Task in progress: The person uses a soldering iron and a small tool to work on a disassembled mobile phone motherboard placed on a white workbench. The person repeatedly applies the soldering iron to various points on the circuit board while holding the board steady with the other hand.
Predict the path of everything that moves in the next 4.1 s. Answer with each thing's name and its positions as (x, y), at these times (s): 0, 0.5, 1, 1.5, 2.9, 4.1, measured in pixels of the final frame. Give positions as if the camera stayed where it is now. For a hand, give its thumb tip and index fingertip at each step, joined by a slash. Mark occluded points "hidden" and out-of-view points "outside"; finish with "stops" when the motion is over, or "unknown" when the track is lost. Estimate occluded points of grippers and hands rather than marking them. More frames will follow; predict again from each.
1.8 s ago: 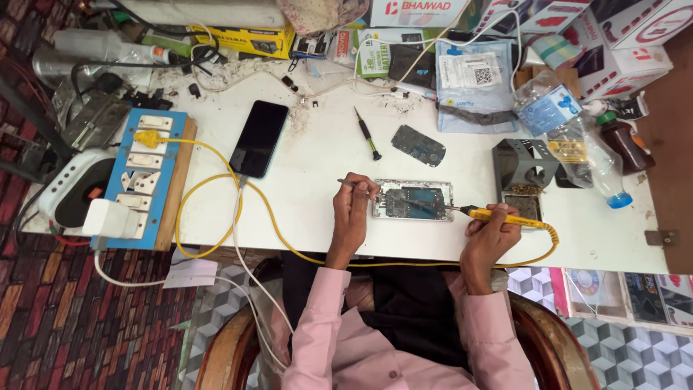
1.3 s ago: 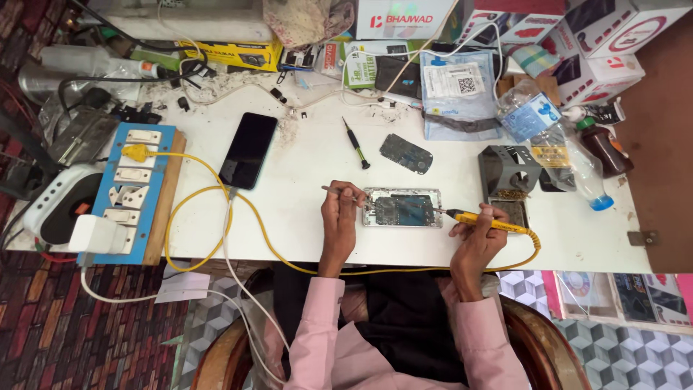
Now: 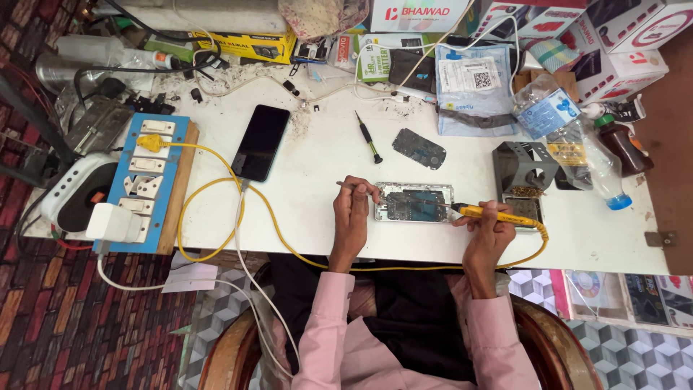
yellow soldering iron: (485, 213) (491, 220) (487, 218) (491, 223) (494, 223) (545, 245)
thin metal tweezers: (355, 187) (355, 190) (355, 189) (355, 187) (354, 187) (366, 178)
left hand: (363, 182)/(372, 192) (363, 185)/(373, 193) (363, 185)/(374, 194) (362, 181)/(374, 189) (360, 185)/(370, 192) (363, 168)/(377, 178)
right hand: (493, 202)/(482, 206) (507, 210)/(494, 216) (503, 208)/(492, 214) (511, 213)/(499, 219) (516, 213)/(501, 219) (561, 249)/(550, 238)

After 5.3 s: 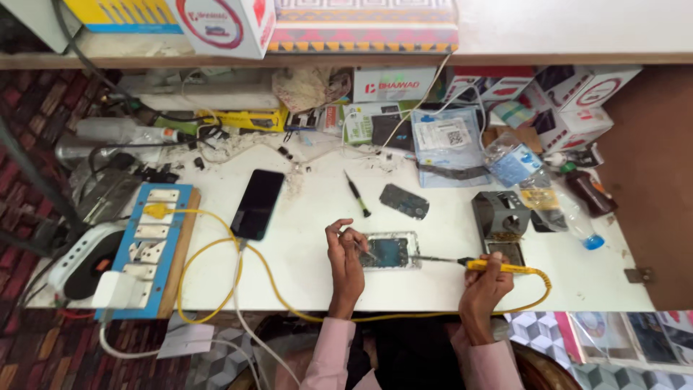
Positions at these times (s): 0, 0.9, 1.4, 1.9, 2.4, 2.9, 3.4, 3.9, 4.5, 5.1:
thin metal tweezers: (356, 246) (339, 240) (338, 239) (339, 238) (348, 241) stops
left hand: (347, 233)/(354, 224) (341, 232)/(341, 218) (337, 234)/(327, 211) (338, 231)/(332, 210) (347, 233)/(351, 226) stops
right hand: (499, 253)/(483, 259) (504, 251)/(485, 256) (502, 249)/(484, 258) (491, 248)/(480, 258) (506, 252)/(487, 259) (493, 247)/(482, 252) (489, 247)/(479, 253) (487, 245)/(478, 251) stops

